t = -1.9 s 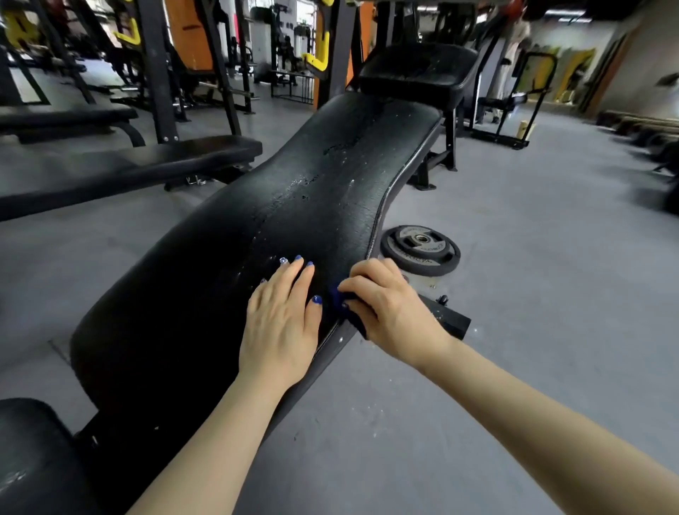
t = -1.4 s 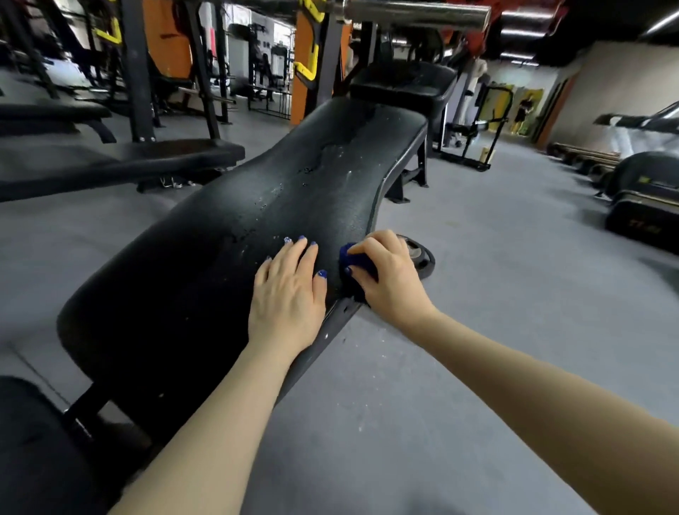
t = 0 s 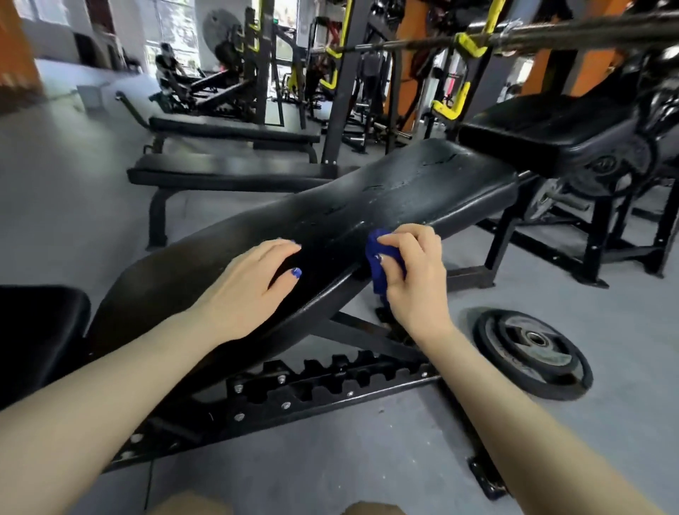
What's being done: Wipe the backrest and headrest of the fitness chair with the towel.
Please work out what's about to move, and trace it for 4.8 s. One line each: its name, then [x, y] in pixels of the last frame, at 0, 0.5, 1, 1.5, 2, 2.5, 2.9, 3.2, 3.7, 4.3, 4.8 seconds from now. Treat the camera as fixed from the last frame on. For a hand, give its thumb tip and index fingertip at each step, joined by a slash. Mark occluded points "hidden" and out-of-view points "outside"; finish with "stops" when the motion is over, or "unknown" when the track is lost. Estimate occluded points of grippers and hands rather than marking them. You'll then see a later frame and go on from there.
blue towel: [382, 260] [338, 328] [385, 248] [354, 268] [384, 254] [387, 261] [421, 237] [496, 194] [389, 244] [400, 239] [477, 222]
left hand: [294, 269]/[298, 241] [320, 261]/[326, 234] [317, 258]/[326, 235] [317, 260]/[326, 236] [336, 236]/[348, 219] [363, 225]/[370, 207] [363, 225]/[369, 207] [361, 223]/[369, 205] [363, 226]/[369, 209] [362, 228]/[369, 206] [435, 193]/[435, 175]
right hand: [391, 257]/[385, 241] [339, 327]/[340, 318] [391, 234]/[386, 231] [365, 260]/[360, 252] [374, 256]/[383, 243] [389, 263]/[391, 253] [418, 240]/[422, 231] [504, 185]/[500, 177] [398, 241]/[388, 234] [408, 242]/[406, 233] [488, 216]/[491, 205]

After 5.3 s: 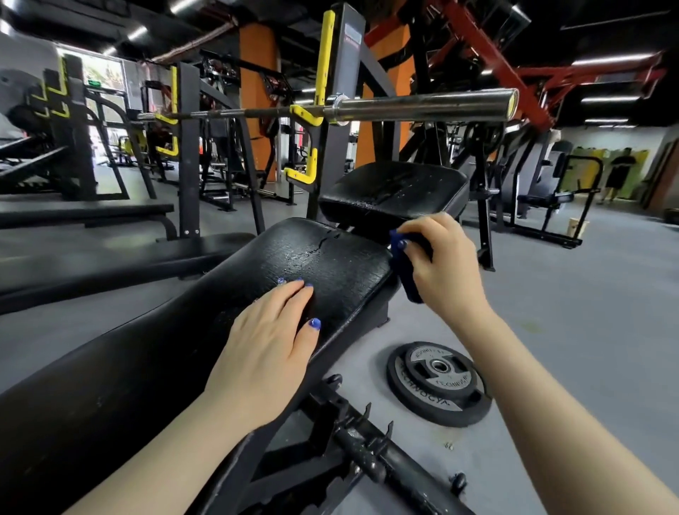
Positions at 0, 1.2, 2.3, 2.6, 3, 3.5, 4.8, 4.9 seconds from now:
blue towel: [407, 261] [350, 228] [403, 238] [390, 200] [474, 207] [437, 227] [434, 209] [437, 198]
left hand: [313, 320]/[310, 278] [321, 264]/[318, 248] [333, 233]/[324, 220] [333, 232]/[330, 226] [335, 233]/[328, 224] [363, 240]/[329, 223] stops
right hand: [409, 244]/[398, 235] [343, 223]/[335, 228] [407, 229]/[402, 235] [374, 202]/[374, 211] [474, 204]/[473, 196] [439, 226]/[448, 216] [443, 208]/[435, 209] [425, 200]/[415, 211]

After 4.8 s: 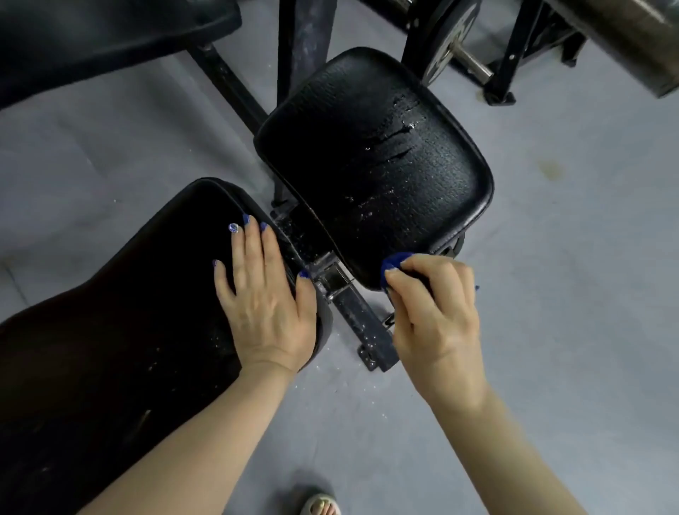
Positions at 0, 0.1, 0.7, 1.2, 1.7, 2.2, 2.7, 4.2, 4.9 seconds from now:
blue towel: [399, 270] [406, 266] [495, 228] [448, 260] [467, 235] [484, 190] [473, 157] [388, 148] [401, 86]
left hand: [297, 273]/[259, 228] [297, 273]/[258, 228] [298, 273]/[259, 228] [296, 275]/[258, 229] [296, 276]/[261, 232] [332, 250]/[295, 187] [367, 244]/[339, 191] [297, 271]/[283, 241] [297, 267]/[280, 230]
right hand: [411, 275]/[400, 271] [387, 267]/[368, 275] [497, 218]/[506, 207] [448, 256]/[454, 237] [475, 230]/[485, 212] [497, 174]/[494, 164] [480, 169]/[474, 147] [356, 175]/[351, 159] [359, 118]/[365, 92]

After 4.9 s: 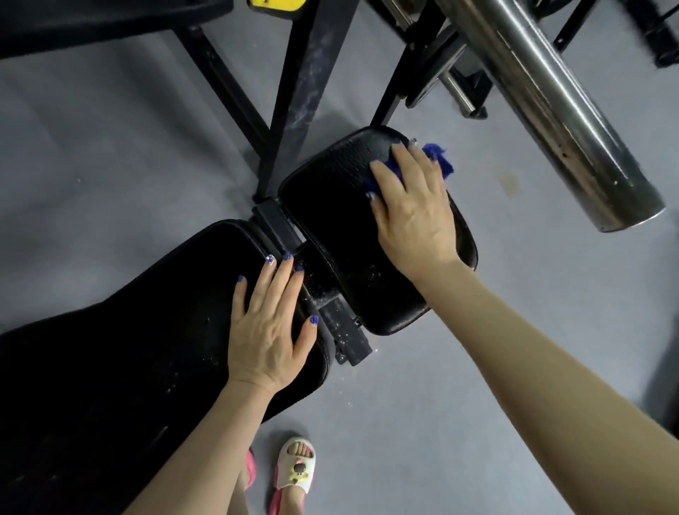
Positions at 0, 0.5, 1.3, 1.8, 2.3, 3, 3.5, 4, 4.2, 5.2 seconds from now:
blue towel: [414, 170] [380, 174] [348, 185] [404, 236] [371, 325] [292, 313] [301, 344] [279, 363] [286, 363] [284, 349]
left hand: [312, 310]/[293, 270] [310, 310]/[285, 265] [308, 310]/[263, 263] [307, 308]/[263, 262] [293, 314]/[265, 265] [236, 342]/[214, 302] [236, 345]/[213, 303] [179, 397]/[178, 342] [177, 397]/[177, 348] [158, 434]/[167, 364]
right hand: [376, 191]/[382, 166] [355, 217]/[350, 190] [320, 227]/[316, 190] [390, 282]/[377, 254] [374, 343]/[359, 322] [294, 334]/[290, 307] [292, 357]/[302, 332] [283, 373]/[280, 351] [277, 375]/[283, 349] [261, 354]/[280, 338]

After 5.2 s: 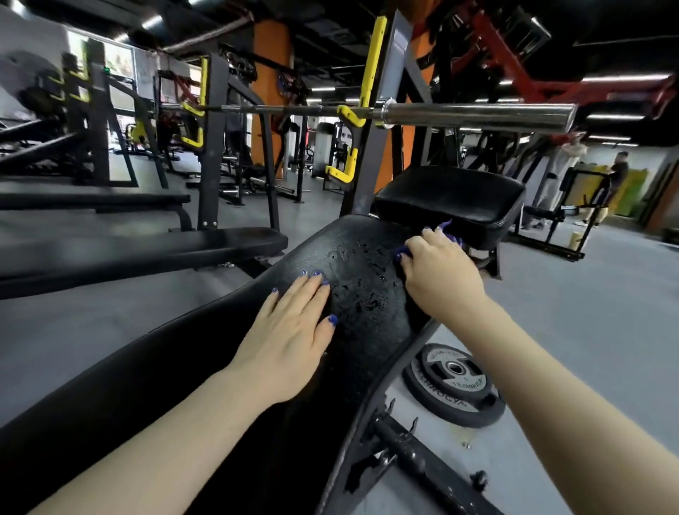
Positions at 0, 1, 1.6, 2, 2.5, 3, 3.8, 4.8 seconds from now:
blue towel: [422, 244] [398, 286] [334, 228] [308, 249] [393, 293] [369, 255] [319, 254] [356, 324]
left hand: [330, 316]/[325, 274] [270, 429]/[260, 350] [266, 417]/[257, 350] [264, 417]/[258, 348] [264, 419]/[258, 351] [263, 421]/[257, 351] [260, 421]/[256, 352] [187, 468]/[190, 388]
right hand: [405, 251]/[413, 253] [390, 303]/[390, 284] [305, 235]/[330, 234] [300, 257]/[298, 245] [392, 311]/[376, 286] [359, 264]/[360, 253] [311, 260]/[313, 255] [346, 347]/[344, 319]

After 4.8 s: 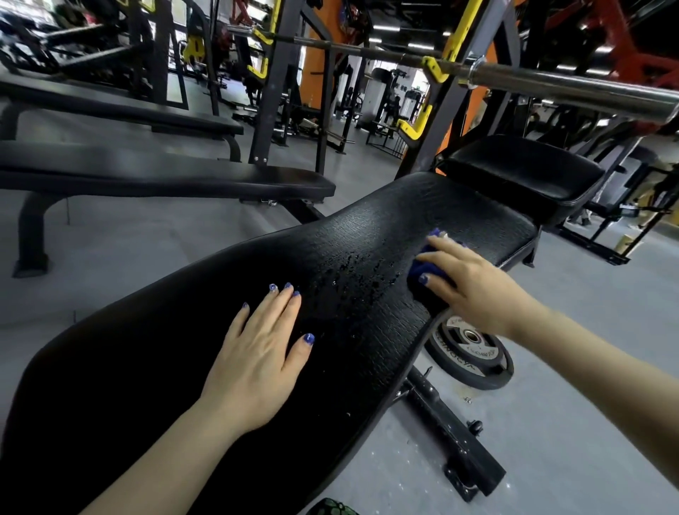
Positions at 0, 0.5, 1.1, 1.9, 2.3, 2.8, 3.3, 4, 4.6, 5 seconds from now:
blue towel: [431, 263] [340, 210] [404, 271] [261, 246] [340, 258] [344, 262] [339, 316] [253, 249] [344, 285] [302, 384]
left hand: [305, 334]/[295, 285] [303, 333]/[296, 284] [291, 342]/[283, 289] [265, 347]/[263, 300] [267, 351]/[261, 301] [269, 352]/[259, 302] [243, 375]/[235, 318] [240, 375]/[235, 319] [243, 376]/[235, 323] [225, 399]/[214, 344]
right hand: [422, 279]/[418, 258] [327, 214]/[335, 214] [393, 281]/[394, 250] [253, 256]/[259, 247] [330, 267]/[326, 248] [332, 273]/[338, 251] [324, 335]/[328, 303] [245, 256]/[255, 251] [332, 293]/[340, 279] [281, 406]/[296, 372]

